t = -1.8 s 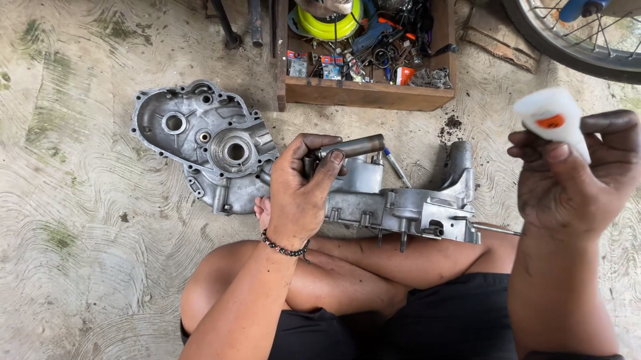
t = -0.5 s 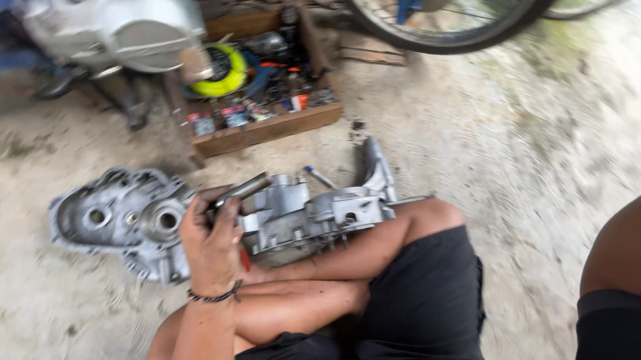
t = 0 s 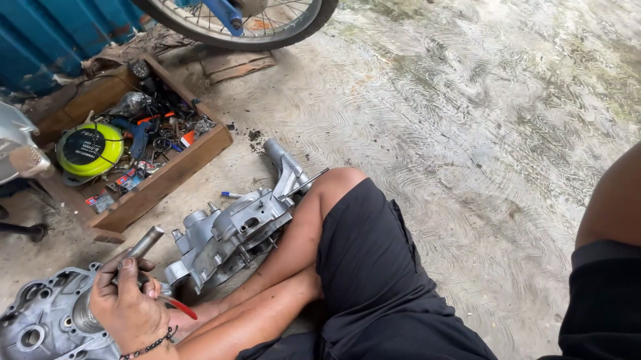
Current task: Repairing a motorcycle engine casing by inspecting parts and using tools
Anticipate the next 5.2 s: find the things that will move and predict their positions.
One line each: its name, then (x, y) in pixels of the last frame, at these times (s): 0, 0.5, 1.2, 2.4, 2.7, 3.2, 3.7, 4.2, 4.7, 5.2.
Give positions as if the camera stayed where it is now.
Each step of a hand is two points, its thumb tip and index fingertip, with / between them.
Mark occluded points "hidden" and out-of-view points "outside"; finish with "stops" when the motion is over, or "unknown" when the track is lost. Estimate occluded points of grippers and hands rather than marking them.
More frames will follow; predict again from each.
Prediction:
metal sleeve with bolt and red-handled pliers: (140, 250) (131, 247) (154, 260) (179, 246) (174, 247) (165, 249) (168, 247) (150, 249) (140, 258) (116, 265)
white plastic bottle with orange label: hidden (520, 133) (314, 143) (195, 92) stops
wooden drawer of tools: (125, 145) (125, 145) (125, 145) (140, 152) (153, 158) stops
crumpled printed plastic bag: (203, 126) (203, 126) (203, 126) (203, 126) (203, 126) (184, 139) (153, 122) (44, 180) (26, 244) (129, 163)
left hand: (128, 259)/(132, 264) (126, 259)/(128, 262) (145, 262)/(144, 259) (183, 248)/(175, 247) (175, 248)/(170, 248) (164, 251)/(160, 250) (167, 250)/(163, 249) (166, 238)/(155, 242) (160, 248)/(150, 245) (128, 250)/(121, 237)

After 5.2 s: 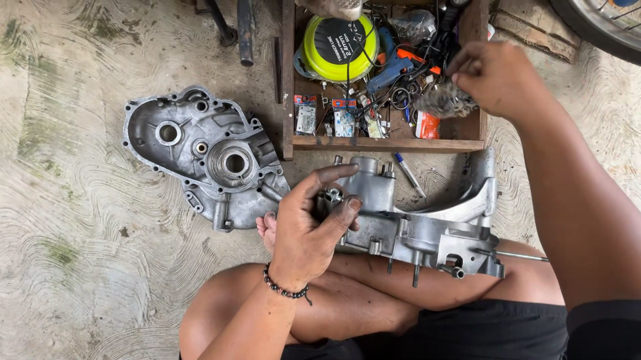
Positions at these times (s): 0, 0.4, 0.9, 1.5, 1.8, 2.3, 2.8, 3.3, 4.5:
metal sleeve with bolt and red-handled pliers: (333, 198) (332, 191) (331, 190) (339, 198) (336, 196) (313, 188) (287, 181) (290, 184) (295, 182)
crumpled printed plastic bag: (446, 100) (460, 99) stops
small packet of blue parts: (344, 118) (344, 118) (344, 118) (344, 118) (348, 83) (324, 86) (324, 86) (324, 86) (314, 102)
left hand: (361, 199)/(357, 169) (359, 194)/(355, 169) (360, 190)/(354, 168) (368, 198)/(362, 173) (364, 197)/(359, 172) (337, 187)/(330, 160) (307, 176)/(298, 154) (311, 179)/(303, 157) (319, 180)/(312, 155)
right hand: (457, 80)/(452, 79) (392, 137)/(379, 105) (374, 100)/(375, 86) (369, 117)/(344, 97) (353, 109)/(354, 103) (363, 117)/(360, 89) (411, 71)/(402, 70) (378, 115)/(376, 101) (323, 112)/(326, 98)

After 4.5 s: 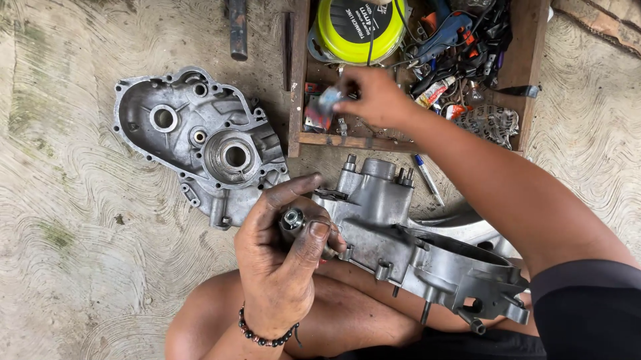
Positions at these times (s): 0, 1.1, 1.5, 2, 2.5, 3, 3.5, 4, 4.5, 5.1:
metal sleeve with bolt and red-handled pliers: (292, 220) (284, 235) (282, 232) (279, 236) (281, 234) (295, 236) (279, 254) (282, 252) (268, 250) (258, 221)
neon yellow trimmer line pack: (362, 24) (362, 24) (362, 24) (362, 24) (362, 24) (360, 22) (469, 70) (479, 94) (396, 90) (396, 90)
L-shaped socket wrench: hidden hidden hidden hidden hidden hidden (304, 18) (304, 18) (340, 10) (310, 51)
small packet of blue parts: (325, 105) (386, 72) (324, 117) stops
small packet of silver parts: (314, 112) (376, 52) (330, 87) stops
small glue tube: (433, 93) (433, 93) (433, 93) (437, 115) (462, 80) hidden hidden hidden (445, 123) (445, 123)
blue glue gun: (445, 35) (449, 29) (451, 26) (461, 36) stops
left hand: (322, 223)/(317, 183) (315, 239)/(312, 193) (313, 234)/(307, 190) (310, 239)/(305, 192) (313, 238)/(306, 191) (327, 243)/(320, 195) (314, 259)/(312, 205) (316, 256)/(317, 209) (300, 251)/(270, 180) (285, 224)/(256, 161)
right hand: (337, 107)/(342, 91) (377, 52)/(387, 44) (418, 83)/(404, 57) (447, 115)/(440, 95) (466, 86)/(473, 91) (367, 27)/(404, 6) (490, 43)/(513, 43) (505, 69)/(516, 71) (370, 18)/outside (376, 44)/(377, 27)

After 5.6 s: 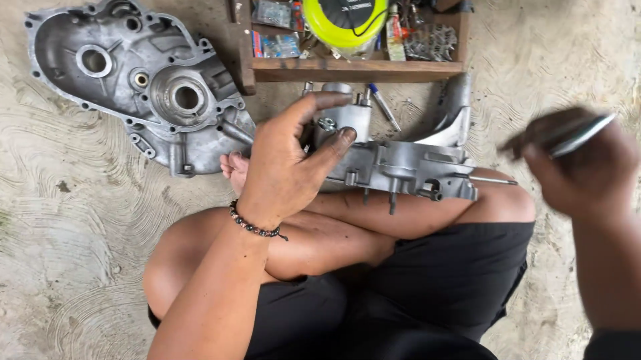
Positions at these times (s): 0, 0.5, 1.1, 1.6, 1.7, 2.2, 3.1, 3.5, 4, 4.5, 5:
metal sleeve with bolt and red-handled pliers: (327, 126) (378, 169) (395, 186) (396, 187) (395, 188) (318, 125) (356, 159) (376, 214) (186, 120) (136, 93) (143, 87)
neon yellow trimmer line pack: (346, 12) (346, 12) (346, 12) (346, 12) (346, 12) (346, 12) (346, 12) (346, 12) (346, 12) (346, 12) (334, 4)
L-shaped socket wrench: (579, 135) (492, 219) (479, 221) (498, 238) (471, 231) (412, 315) outside (407, 260) (168, 162) (197, 108) (206, 106)
left hand: (352, 135)/(350, 102) (402, 179)/(398, 163) (412, 198)/(416, 170) (410, 202)/(409, 176) (405, 203)/(410, 175) (332, 143)/(321, 131) (379, 177)/(359, 153) (396, 222)/(381, 214) (200, 104)/(187, 127) (152, 93)/(155, 107) (162, 87)/(165, 95)
right hand: (520, 144)/(531, 128) (503, 229)/(498, 215) (498, 209)/(487, 194) (471, 149)/(443, 134) (456, 166)/(427, 148) (427, 270)/(407, 264) (568, 184)/(555, 172) (435, 199)/(440, 177) (424, 187)/(445, 195) (441, 154)/(458, 138) outside

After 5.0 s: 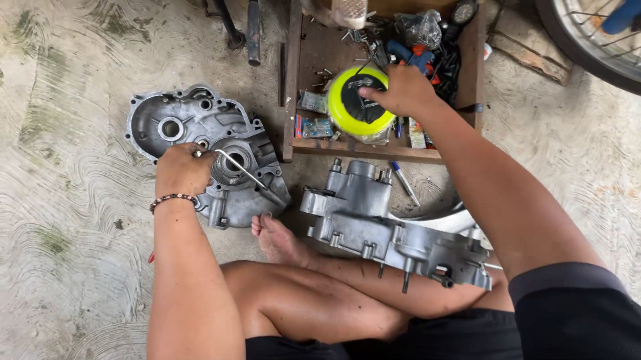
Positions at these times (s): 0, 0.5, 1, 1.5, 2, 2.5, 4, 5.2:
metal sleeve with bolt and red-handled pliers: (198, 153) (210, 150) (225, 152) (242, 156) (216, 145) (261, 158) (336, 195) (310, 188)
neon yellow trimmer line pack: (363, 99) (339, 96) stops
L-shaped socket wrench: (245, 172) (248, 171) (256, 173) (254, 174) (252, 174) (274, 206) (252, 174) (230, 178)
long drill bit: hidden hidden hidden hidden (379, 34) (601, 229) (376, 176) (350, 164)
clear plastic bag of dark parts: (420, 28) (394, 39) (408, 41) (418, 42) hidden hidden (403, 48) (342, 39)
left hand: (213, 154)/(214, 160) (226, 151)/(221, 154) (233, 158)/(233, 159) (250, 165)/(241, 166) (220, 148)/(222, 145) (271, 161)/(266, 145) (363, 195)/(360, 189) (329, 187)/(324, 184)
right hand: (358, 89)/(389, 81) (386, 68)/(401, 33) (355, 47)/(353, 32) (359, 38)/(364, 35) (389, 18)/(395, 8) (600, 236)/(588, 219) (429, 45)/(436, 25) (442, 83)/(446, 68)

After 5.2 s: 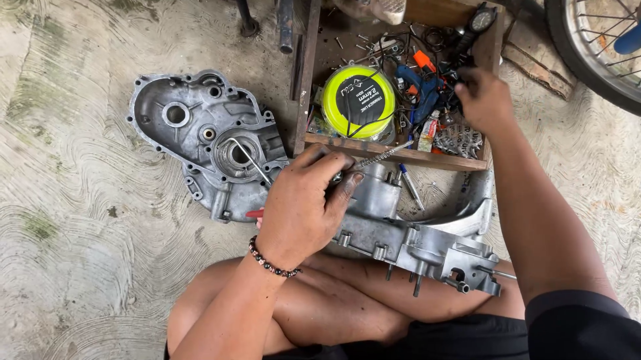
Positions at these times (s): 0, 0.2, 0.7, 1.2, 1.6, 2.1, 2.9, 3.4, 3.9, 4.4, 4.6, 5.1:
metal sleeve with bolt and red-handled pliers: (337, 179) (339, 180) (337, 180) (337, 174) (332, 175) (318, 174) (319, 171) (313, 170) (313, 171) (313, 166) (310, 166) (311, 173)
crumpled printed plastic bag: (460, 140) (460, 140) (460, 140) (460, 140) (460, 140) (460, 140) (460, 140) (449, 137) (455, 122) (461, 105) stops
L-shaped socket wrench: (254, 164) (258, 162) (263, 156) (275, 146) (264, 151) (242, 155) (255, 148) (253, 146) (257, 145) (258, 137) (250, 140) (249, 159)
long drill bit: (381, 157) (385, 157) (382, 159) (384, 144) (373, 147) (364, 139) (365, 137) (359, 133) (358, 135) (359, 132) (356, 131) (351, 140)
left hand: (357, 180)/(350, 176) (360, 179)/(351, 176) (359, 179)/(353, 175) (362, 168)/(352, 172) (358, 168)/(346, 171) (345, 167)/(336, 168) (344, 164)/(333, 167) (340, 162)/(331, 164) (339, 163)/(328, 165) (339, 158)/(329, 160) (337, 159)/(326, 161) (337, 162)/(331, 170)
right hand: (457, 86)/(462, 72) (444, 99)/(454, 79) (442, 107)/(441, 94) (436, 112)/(440, 93) (471, 88)/(470, 82) (399, 122)/(402, 102) (431, 118)/(439, 88) (440, 143)/(450, 112) (427, 111)/(432, 117) (379, 129)/(363, 112) (386, 130)/(388, 115) (458, 154)/(468, 142)

